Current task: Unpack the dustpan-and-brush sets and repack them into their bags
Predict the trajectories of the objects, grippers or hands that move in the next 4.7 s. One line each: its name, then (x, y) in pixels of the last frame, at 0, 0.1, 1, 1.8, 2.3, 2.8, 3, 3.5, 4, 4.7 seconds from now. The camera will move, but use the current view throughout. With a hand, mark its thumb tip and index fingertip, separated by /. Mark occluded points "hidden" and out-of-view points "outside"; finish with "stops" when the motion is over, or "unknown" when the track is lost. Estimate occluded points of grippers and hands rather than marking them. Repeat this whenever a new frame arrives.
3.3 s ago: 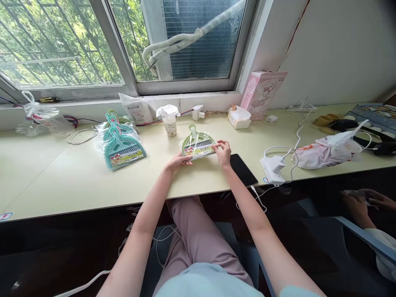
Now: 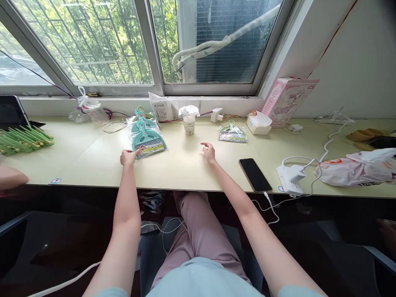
teal dustpan: (148, 141) (148, 142) hidden (188, 140) (195, 136) (188, 134) (183, 133) (202, 138) (187, 138) (187, 151)
teal hand brush: (148, 143) (148, 144) hidden (189, 141) (196, 137) (190, 137) (185, 136) (205, 139) (220, 139) (225, 155)
colorful label card: (150, 148) (150, 150) hidden (191, 149) (199, 144) (218, 142) (210, 153) stops
clear plastic bag: (148, 143) (148, 144) hidden (186, 139) (149, 137) stops
right hand: (205, 149)/(201, 145) (203, 151)/(198, 147) (193, 146)/(191, 148) (193, 148)/(197, 147) (201, 145)/(204, 144) (215, 144)/(218, 139) (215, 147)/(222, 137) (203, 141)/(205, 139) (219, 132)/(219, 136) (230, 146)/(232, 145)

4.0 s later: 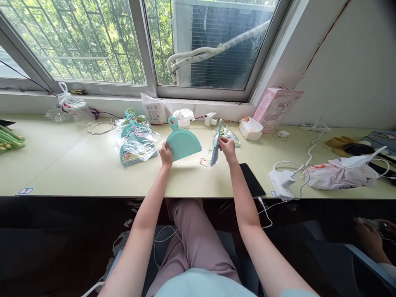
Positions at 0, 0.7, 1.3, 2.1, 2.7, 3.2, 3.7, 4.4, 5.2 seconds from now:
teal dustpan: (183, 143) (182, 156) (184, 156) (189, 152) (192, 154) (191, 155) (192, 154) (192, 152) (181, 141)
teal hand brush: (217, 144) (220, 160) (222, 160) (188, 155) (192, 156) (191, 157) (192, 155) (192, 154) (183, 143)
colorful label card: (206, 159) (206, 159) (206, 159) hidden hidden hidden hidden hidden (204, 148)
left hand: (168, 141)/(171, 144) (169, 145)/(172, 148) (175, 151)/(173, 147) (184, 147)/(185, 146) (186, 147)/(187, 144) (185, 149)/(186, 146) (184, 148)/(185, 145) (187, 151)/(186, 147) (179, 146)/(173, 144)
right hand: (215, 138)/(214, 141) (224, 151)/(227, 150) (226, 154)/(227, 153) (195, 145)/(196, 141) (197, 146)/(195, 144) (194, 146)/(194, 144) (190, 142)/(191, 139) (197, 136)/(195, 137) (198, 146)/(199, 147)

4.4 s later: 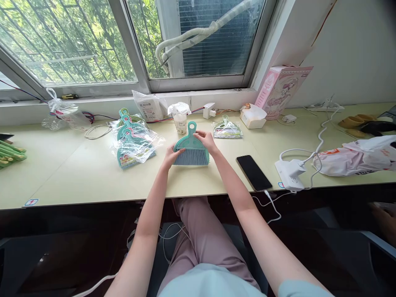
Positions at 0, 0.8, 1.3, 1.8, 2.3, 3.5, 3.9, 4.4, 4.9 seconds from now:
teal dustpan: (191, 148) (178, 138) (187, 141) (184, 139) (183, 144) (184, 142) (183, 138) (194, 130) (194, 130)
teal hand brush: (191, 151) (181, 140) (189, 142) (185, 139) (184, 144) (185, 142) (184, 139) (195, 130) (196, 131)
colorful label card: hidden (202, 144) (195, 149) (192, 144) (191, 146) (189, 147) (191, 143) (200, 139) (200, 139)
clear plastic bag: (137, 144) (137, 144) (137, 144) (137, 144) (137, 146) (171, 142) (180, 136) (194, 131) (195, 132)
left hand: (185, 148)/(184, 144) (177, 144)/(171, 142) (189, 151)/(182, 141) (175, 144)/(167, 136) (155, 151)/(155, 145) (184, 145)/(183, 145) (163, 135)/(154, 131) (187, 140)/(185, 135) (193, 140)/(179, 135)
right hand: (194, 131)/(193, 132) (196, 142)/(198, 143) (197, 140)/(201, 145) (191, 144)/(192, 143) (190, 147)/(191, 145) (187, 146)/(190, 145) (191, 144)/(192, 142) (199, 140)/(200, 140) (200, 139)/(201, 138)

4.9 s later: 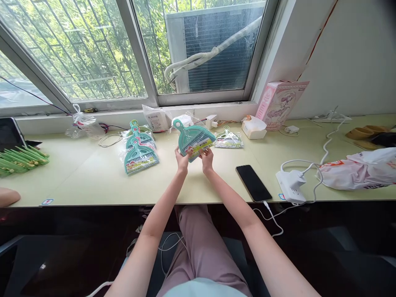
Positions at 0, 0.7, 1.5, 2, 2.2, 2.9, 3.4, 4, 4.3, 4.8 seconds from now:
teal dustpan: (195, 140) (194, 143) (203, 138) (203, 138) (205, 135) (196, 139) (189, 140) (190, 139) stops
teal hand brush: (196, 141) (195, 144) (203, 139) (204, 139) (205, 137) (197, 140) (190, 142) (192, 140) stops
colorful label card: (200, 148) (198, 150) (203, 144) (204, 144) (206, 143) (200, 147) (193, 148) (194, 147) (194, 146) (196, 145)
clear plastic bag: (195, 142) (195, 144) (203, 140) (203, 139) (205, 137) (197, 141) (190, 142) (191, 141) stops
left hand: (193, 150)/(181, 144) (191, 152)/(182, 145) (191, 149)/(194, 152) (194, 147)/(195, 148) (195, 147)/(195, 153) (188, 145)/(186, 141) (185, 150)/(181, 147) (186, 150)/(181, 144) (186, 149)/(180, 143) (188, 151)/(187, 146)
right hand: (199, 149)/(201, 147) (199, 148)/(201, 146) (206, 145)/(208, 143) (207, 146)/(209, 144) (208, 146)/(210, 143) (202, 145)/(204, 143) (190, 156)/(195, 149) (197, 151)/(201, 147) (198, 150)/(200, 149) (203, 148)/(204, 147)

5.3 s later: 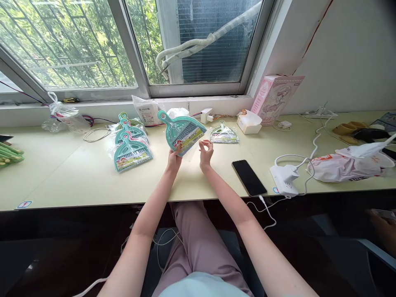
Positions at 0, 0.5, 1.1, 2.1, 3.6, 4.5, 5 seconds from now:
right hand: (201, 141)/(199, 143) (203, 140)/(204, 142) (207, 143)/(207, 135) (200, 140)/(197, 143) (194, 145)/(195, 147) (196, 144)/(194, 144) (203, 140)/(201, 141)

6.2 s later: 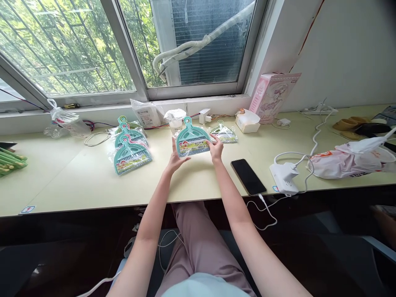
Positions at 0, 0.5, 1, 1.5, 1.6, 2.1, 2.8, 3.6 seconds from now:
teal dustpan: (192, 139) (186, 140) (187, 141) (193, 136) (207, 130) (218, 135) stops
teal hand brush: (193, 141) (187, 142) (187, 143) (193, 138) (207, 131) (218, 136) stops
colorful label card: (194, 147) (188, 148) (187, 149) (194, 145) (207, 137) (217, 141) (222, 142) (222, 142)
clear plastic bag: (192, 141) (186, 142) (187, 143) (193, 138) (207, 131) (218, 136) stops
bagged teal dustpan set: (131, 157) (131, 157) (131, 157) (131, 157) (131, 157) (131, 157) (131, 157) (125, 166)
left hand: (192, 157)/(172, 137) (177, 147)/(176, 147) (173, 147)/(174, 150) (173, 145)/(178, 147) (158, 146)/(168, 145) (151, 151)/(157, 150) (127, 166)/(110, 164) (113, 172)/(103, 171)
right hand: (206, 139)/(210, 135) (196, 144)/(200, 138) (194, 148)/(194, 146) (206, 142)/(205, 141) (215, 140)/(216, 139) (223, 138)/(235, 133) (203, 145)/(200, 136) (204, 147)/(199, 142)

